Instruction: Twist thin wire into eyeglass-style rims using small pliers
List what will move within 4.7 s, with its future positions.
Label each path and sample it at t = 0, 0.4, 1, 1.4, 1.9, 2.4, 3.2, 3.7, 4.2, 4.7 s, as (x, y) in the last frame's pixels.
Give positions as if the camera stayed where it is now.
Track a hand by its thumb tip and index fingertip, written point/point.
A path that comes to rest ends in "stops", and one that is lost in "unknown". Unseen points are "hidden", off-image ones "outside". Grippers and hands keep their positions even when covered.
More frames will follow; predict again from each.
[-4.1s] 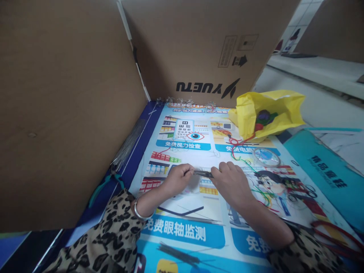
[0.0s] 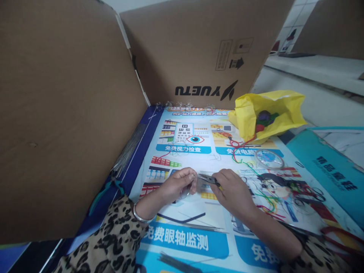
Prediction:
thin silver wire piece: (197, 177) (197, 179) (198, 180) (198, 178) (197, 176) (197, 175) (199, 178) (201, 180) (202, 185) (201, 182)
left hand: (195, 175)/(196, 181) (196, 178)/(195, 184) (197, 180)/(195, 187) (196, 178)/(197, 184) (197, 178)/(197, 183) (196, 177)/(194, 182) (197, 179)/(195, 183) (197, 181)/(201, 185) (199, 186)/(201, 192) (199, 183)/(198, 188)
right hand: (212, 182)/(213, 181) (211, 184)/(213, 185) (211, 186)/(210, 188) (211, 185)/(212, 187) (210, 185)/(214, 189) (209, 185)/(213, 188) (212, 185)/(216, 188) (214, 185)/(215, 185) (215, 185)/(213, 185) (212, 186)/(216, 190)

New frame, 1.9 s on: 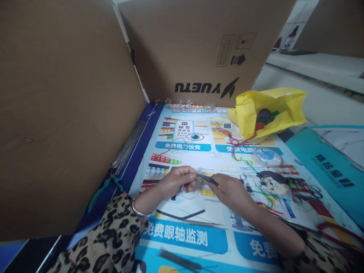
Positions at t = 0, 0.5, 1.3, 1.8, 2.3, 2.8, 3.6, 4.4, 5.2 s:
small yellow-handled needle-nose pliers: (212, 180) (212, 180) (215, 182) (216, 181) (216, 181) (217, 183) (217, 179) (216, 181) (223, 177)
thin silver wire piece: (197, 174) (197, 173) (199, 175) (201, 177) (202, 182) (201, 179) (198, 173) (202, 178) (200, 175)
left hand: (197, 175)/(197, 180) (196, 174)/(194, 179) (197, 177)/(195, 181) (197, 178)/(200, 182) (199, 183)/(201, 189) (199, 181)/(198, 186) (194, 176)/(197, 179) (203, 182)/(202, 185) (199, 175)/(199, 180)
right hand: (210, 183)/(213, 186) (209, 182)/(213, 186) (211, 183)/(216, 185) (213, 182)/(215, 183) (214, 182)/(212, 182) (212, 183)/(216, 187) (215, 181)/(219, 184) (217, 183)/(219, 183) (220, 179)/(221, 179)

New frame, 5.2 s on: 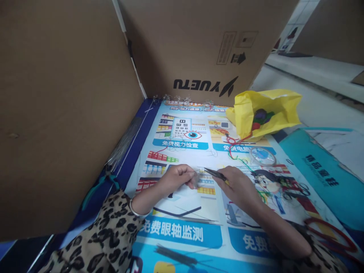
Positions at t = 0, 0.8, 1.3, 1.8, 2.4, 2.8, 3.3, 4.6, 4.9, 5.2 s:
small yellow-handled needle-nose pliers: (220, 175) (225, 175) (221, 176) (217, 178) (213, 179) (212, 181) stops
thin silver wire piece: (197, 173) (199, 175) (202, 182) (200, 177) (198, 178) stops
left hand: (197, 173)/(196, 178) (197, 175)/(195, 179) (201, 184)/(197, 188) (200, 178)/(198, 183) (200, 179)/(197, 183) (200, 181)/(196, 186) stops
right hand: (216, 177)/(217, 177) (221, 177)/(221, 175) (226, 174)/(224, 175) (218, 180)/(220, 179) (219, 179)/(219, 179) (217, 180)/(218, 182) (213, 184)/(216, 183) (216, 183)/(218, 183) (213, 185)/(217, 184) (211, 187)/(216, 184)

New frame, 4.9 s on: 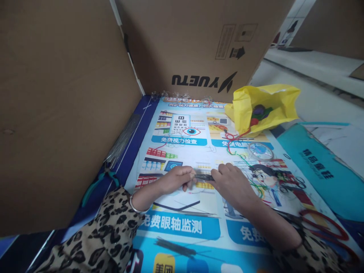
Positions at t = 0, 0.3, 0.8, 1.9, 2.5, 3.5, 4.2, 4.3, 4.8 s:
small yellow-handled needle-nose pliers: (210, 177) (210, 178) (217, 171) (216, 170) (216, 173) (221, 171) (216, 172) stops
thin silver wire piece: (196, 174) (196, 174) (190, 161) (200, 176) (196, 170) (197, 171) (202, 179) stops
left hand: (196, 175)/(194, 183) (196, 175)/(194, 183) (188, 163)/(188, 168) (199, 175)/(198, 182) (194, 168)/(195, 175) (194, 168)/(194, 175) (201, 177)/(201, 184) stops
right hand: (212, 180)/(215, 179) (209, 182)/(215, 179) (211, 174)/(214, 173) (205, 175)/(212, 171) (205, 185)/(208, 175) (210, 175)/(211, 172) (208, 178)/(211, 180) (208, 178)/(211, 180) (207, 182)/(209, 181)

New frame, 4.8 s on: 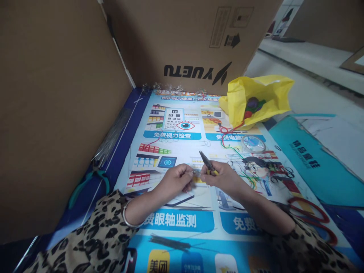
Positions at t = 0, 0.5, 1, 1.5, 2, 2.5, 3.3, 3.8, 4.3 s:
small yellow-handled needle-nose pliers: (209, 165) (206, 166) (207, 167) (208, 165) (209, 167) (205, 170) stops
thin silver wire piece: (197, 174) (197, 176) (195, 175) (196, 175) (195, 175) (189, 167) stops
left hand: (196, 172)/(193, 177) (196, 176)/(194, 181) (195, 175)/(192, 180) (193, 179)/(196, 182) (194, 180)/(194, 185) (189, 168)/(186, 173) stops
right hand: (201, 177)/(203, 176) (199, 178)/(201, 177) (198, 177)/(200, 177) (198, 174)/(200, 175) (198, 173)/(200, 175) (205, 173)/(205, 171) (206, 170)/(209, 171) (210, 170)/(210, 172) (212, 171)/(209, 171)

